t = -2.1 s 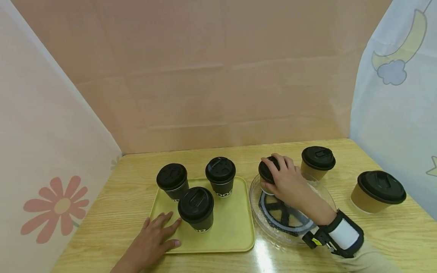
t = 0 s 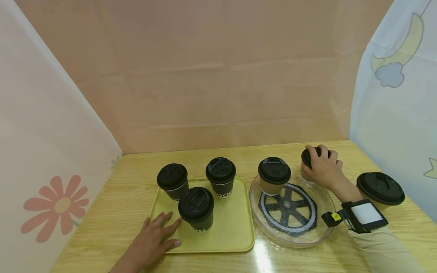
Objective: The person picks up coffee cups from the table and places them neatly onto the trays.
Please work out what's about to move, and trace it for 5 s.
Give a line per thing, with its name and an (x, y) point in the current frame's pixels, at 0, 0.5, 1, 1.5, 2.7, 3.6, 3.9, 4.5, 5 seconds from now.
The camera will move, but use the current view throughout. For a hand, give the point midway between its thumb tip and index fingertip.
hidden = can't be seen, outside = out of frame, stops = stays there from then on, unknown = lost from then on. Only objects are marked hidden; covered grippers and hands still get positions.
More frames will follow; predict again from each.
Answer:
brown paper coffee cup with black lid: (315, 163) (314, 159) (316, 157) (309, 178) (292, 211) stops
right hand: (311, 156) (311, 153) (315, 152) (306, 175) (283, 207) (278, 208) (281, 210) (338, 175) (366, 173)

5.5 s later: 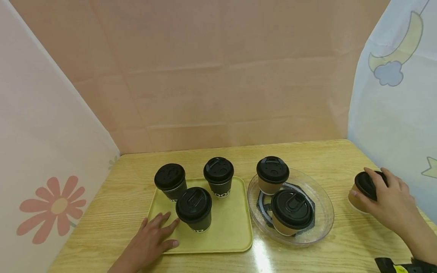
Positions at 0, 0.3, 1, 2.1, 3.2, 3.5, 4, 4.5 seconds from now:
brown paper coffee cup with black lid: (371, 191) (372, 191) (372, 193) (371, 192) (340, 180) (338, 180) (343, 180) (342, 179)
left hand: (181, 235) (181, 235) (181, 235) (181, 235) (181, 234) (181, 236) (236, 255) (273, 239)
right hand: (366, 179) (366, 180) (367, 180) (368, 178) (338, 171) stops

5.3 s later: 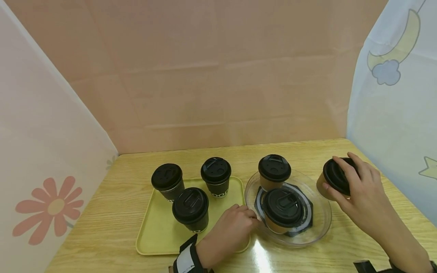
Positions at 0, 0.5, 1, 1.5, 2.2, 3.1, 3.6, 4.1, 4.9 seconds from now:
brown paper coffee cup with black lid: (274, 172) (280, 170) (282, 170) (282, 170) (298, 175) (306, 178) stops
brown paper coffee cup with black lid: (282, 210) (275, 206) (275, 205) (275, 205) (266, 192) (266, 187) stops
brown paper coffee cup with black lid: (337, 179) (339, 179) (339, 180) (338, 180) (341, 181) (337, 188) (314, 202) (300, 213) (295, 213)
left hand: (258, 228) (252, 218) (261, 234) (272, 242) (252, 215) (258, 227) (257, 224) stops
right hand: (334, 171) (335, 172) (336, 172) (334, 173) (339, 174) (333, 184) (306, 200) (290, 211) (286, 213)

